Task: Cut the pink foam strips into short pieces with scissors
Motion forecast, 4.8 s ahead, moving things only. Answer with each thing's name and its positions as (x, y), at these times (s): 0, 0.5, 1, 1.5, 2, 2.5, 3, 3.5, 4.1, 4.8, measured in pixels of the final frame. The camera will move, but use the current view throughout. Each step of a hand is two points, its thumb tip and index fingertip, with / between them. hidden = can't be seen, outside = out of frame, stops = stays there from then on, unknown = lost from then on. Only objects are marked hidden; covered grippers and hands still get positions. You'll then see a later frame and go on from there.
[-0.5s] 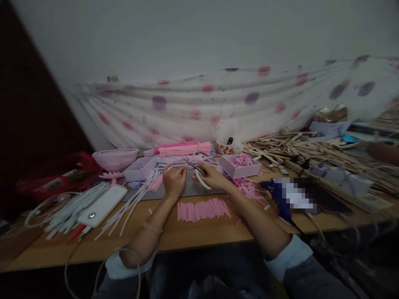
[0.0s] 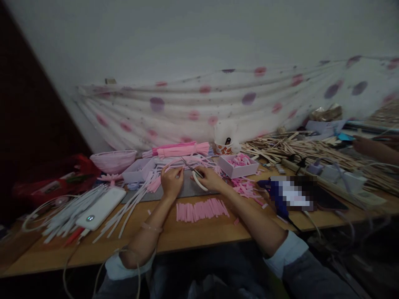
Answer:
white-handled scissors: (197, 176) (199, 175) (203, 187) (207, 188) stops
short pink foam strip: (181, 171) (178, 167) (173, 167) (178, 168) hidden hidden hidden hidden hidden hidden
small pink foam craft piece: hidden hidden hidden (197, 170) (192, 176) (197, 179) (198, 180) (197, 180) (201, 180) (203, 179)
left hand: (183, 169)/(185, 169) (178, 167)/(179, 167) (175, 167)/(176, 166) (179, 166)/(181, 166) (191, 172)/(191, 173) (198, 179)/(197, 179) (200, 180)/(200, 181) (202, 183)/(201, 182) (203, 188)/(202, 182) (203, 187)/(201, 180)
right hand: (192, 178)/(192, 175) (196, 177)/(196, 176) (200, 181)/(200, 181) (192, 165)/(194, 166) (189, 174)/(196, 177) (194, 178)/(201, 178) (197, 176)/(200, 174) (197, 177)/(198, 176) (201, 176)/(206, 176) (203, 174)/(207, 174)

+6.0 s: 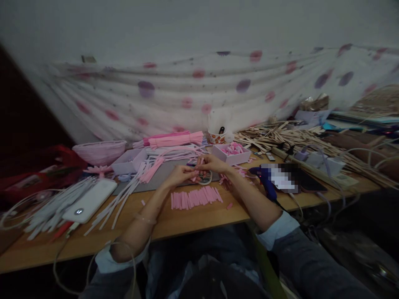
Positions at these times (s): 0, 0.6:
small pink foam craft piece: (195, 173) (187, 165)
left hand: (200, 174)/(202, 175) (188, 160)/(190, 161)

